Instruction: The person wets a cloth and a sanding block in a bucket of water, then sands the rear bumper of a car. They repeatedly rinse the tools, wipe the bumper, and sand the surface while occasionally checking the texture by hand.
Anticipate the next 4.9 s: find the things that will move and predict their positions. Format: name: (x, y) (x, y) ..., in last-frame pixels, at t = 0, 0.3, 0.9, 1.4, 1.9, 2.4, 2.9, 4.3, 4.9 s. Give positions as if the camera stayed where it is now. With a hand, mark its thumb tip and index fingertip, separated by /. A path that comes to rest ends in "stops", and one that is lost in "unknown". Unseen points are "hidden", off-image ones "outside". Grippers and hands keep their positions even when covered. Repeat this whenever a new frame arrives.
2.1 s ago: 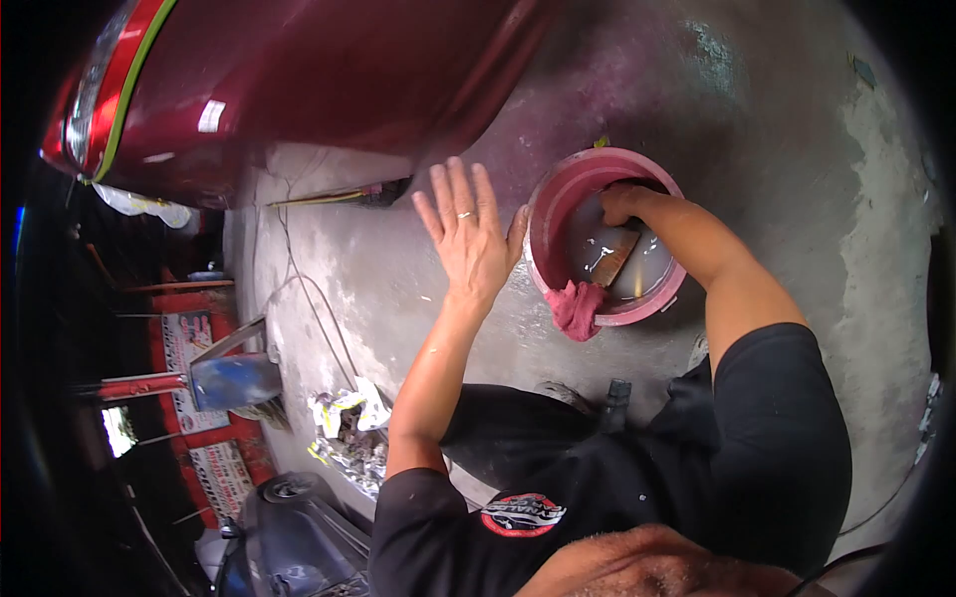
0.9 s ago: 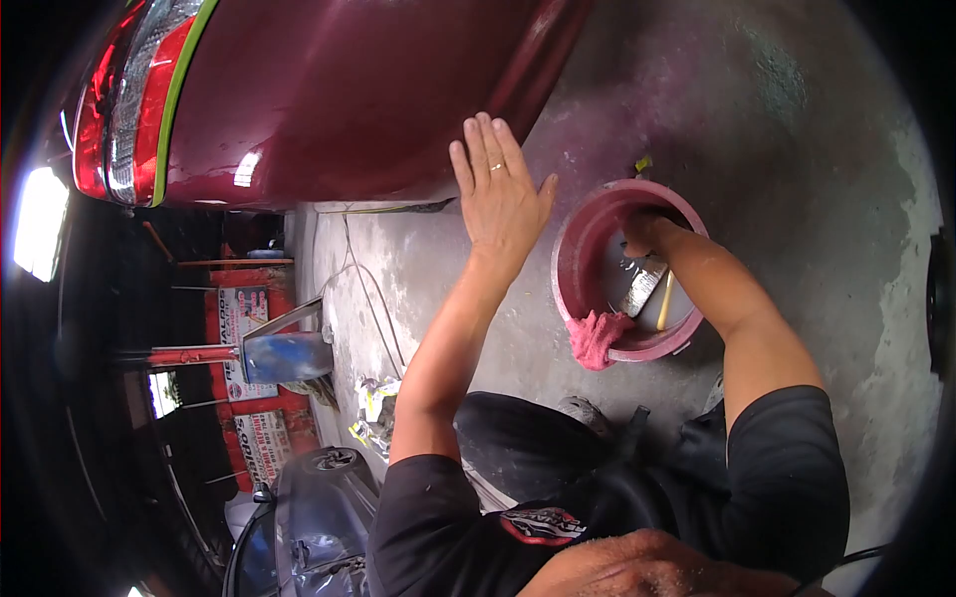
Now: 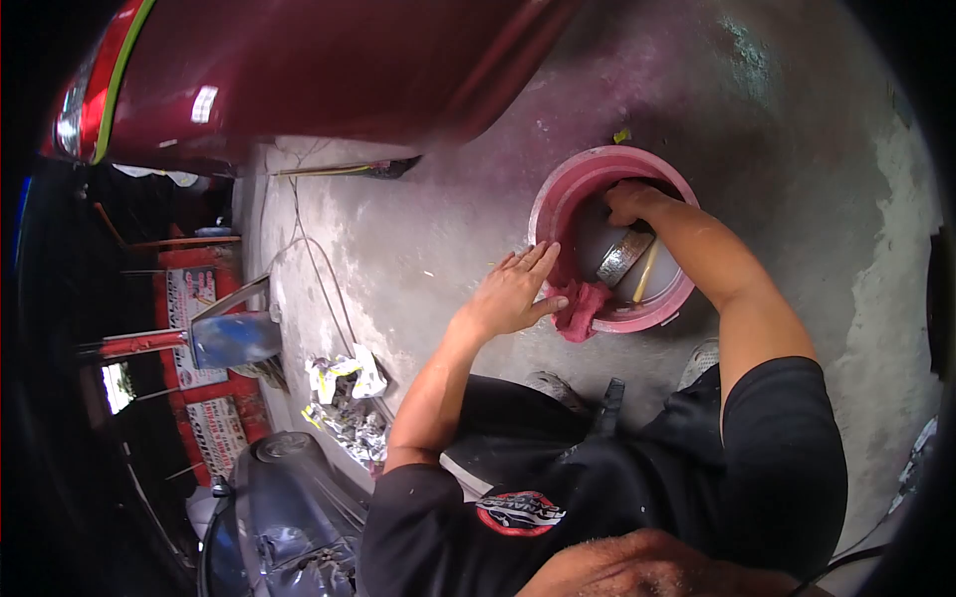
left hand: (564, 301)/(551, 238) (554, 308)/(549, 250) (531, 204)/(492, 143) (543, 109)/(492, 47) (545, 330)/(530, 257) (533, 343)/(535, 280) (532, 343)/(536, 280) (558, 66)/(556, 24) (537, 174)/(506, 117)

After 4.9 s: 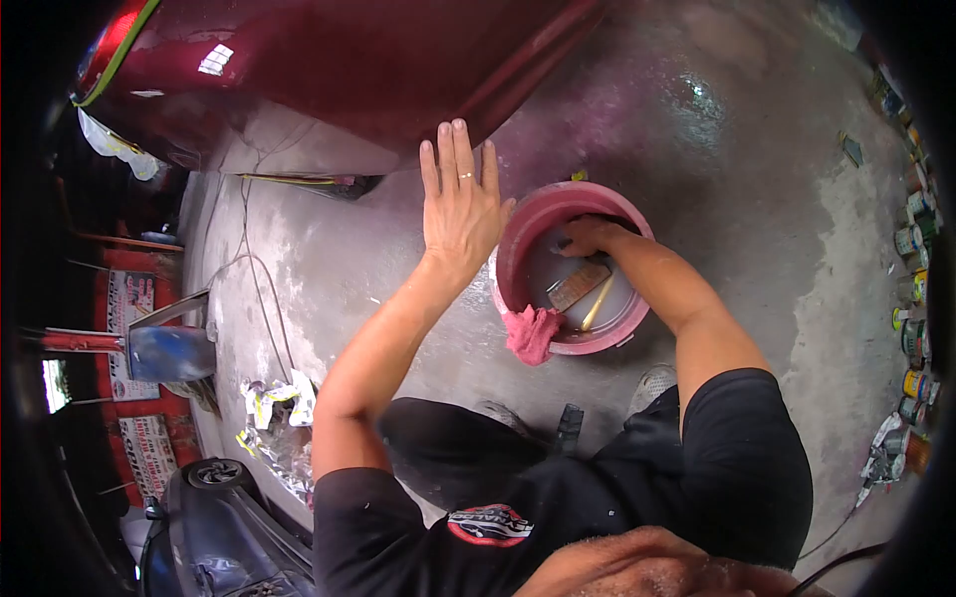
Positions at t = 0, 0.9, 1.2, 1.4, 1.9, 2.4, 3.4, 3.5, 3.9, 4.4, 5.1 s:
left hand: (511, 198)/(492, 140) (527, 131)/(449, 64) (520, 125)/(466, 56) (512, 123)/(481, 52) (553, 89)/(511, 22) (520, 204)/(471, 141) (533, 258)/(490, 212) (532, 261)/(491, 213) stops

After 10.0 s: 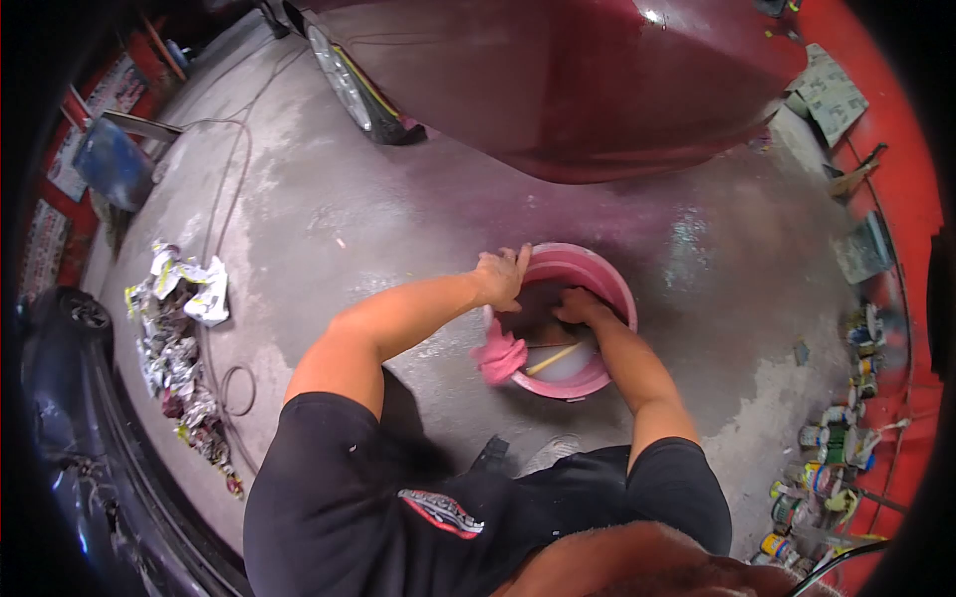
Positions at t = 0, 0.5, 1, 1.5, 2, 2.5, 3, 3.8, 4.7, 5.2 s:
small dark sanding block: hidden (567, 300) (613, 307) (616, 312) (617, 310) (614, 299) stops
left hand: (523, 304)/(526, 240) (520, 271)/(523, 262) (516, 278)/(550, 241) (504, 264)/(553, 252) (517, 215)/(550, 178) (522, 239)/(558, 197) (532, 244)/(566, 204) (525, 247)/(563, 207) (512, 243)/(552, 204) (520, 185)/(550, 170)
right hand: (553, 309)/(559, 295) (563, 310)/(571, 287) (598, 324)/(612, 301) (610, 318)/(627, 305) (611, 311)/(625, 294) (607, 302)/(620, 287) (608, 300)/(620, 289) (613, 302)/(626, 291) (605, 299)/(622, 289) (604, 300)/(620, 288)

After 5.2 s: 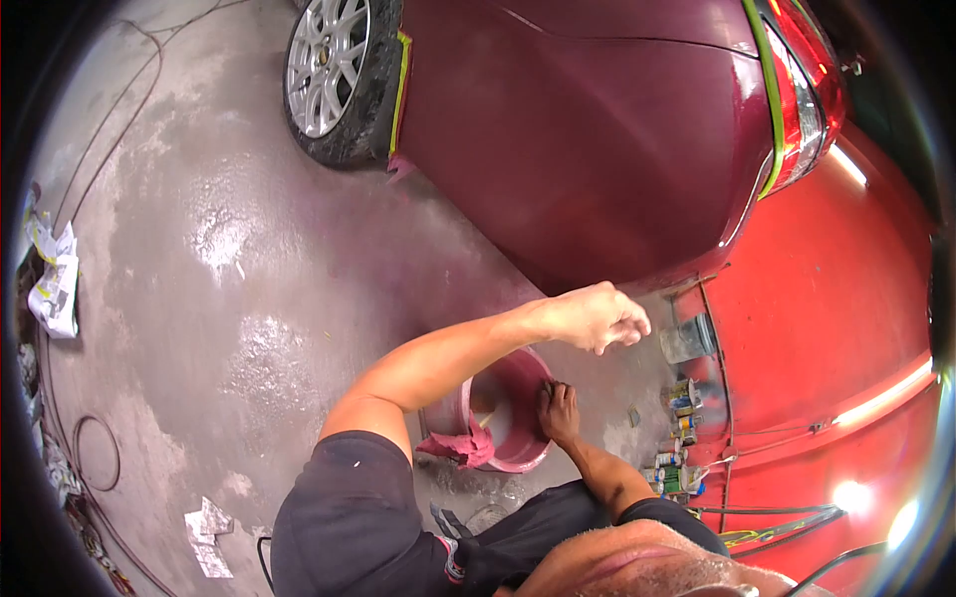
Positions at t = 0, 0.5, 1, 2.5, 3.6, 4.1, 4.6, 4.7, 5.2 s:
left hand: (627, 340)/(641, 333) (650, 294)/(614, 298) (645, 338)/(600, 336) (587, 387)/(582, 360) (581, 389)/(586, 357) (583, 388)/(587, 357) (582, 390)/(584, 360) (582, 390)/(585, 361) (583, 395)/(580, 370)

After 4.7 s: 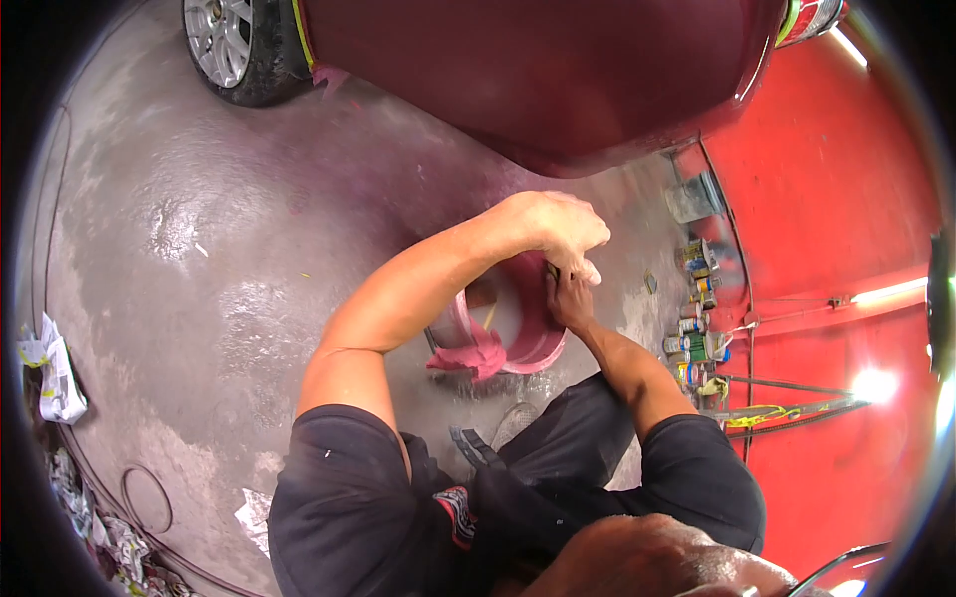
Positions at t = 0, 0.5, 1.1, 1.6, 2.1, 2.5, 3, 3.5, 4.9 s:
left hand: (589, 280)/(587, 242) (591, 286)/(583, 254) (584, 286)/(577, 259) (545, 249)/(532, 235) (544, 163)/(491, 147) (520, 144)/(494, 165) (477, 165)/(458, 147) (560, 177)/(503, 143) (512, 206)/(518, 152)

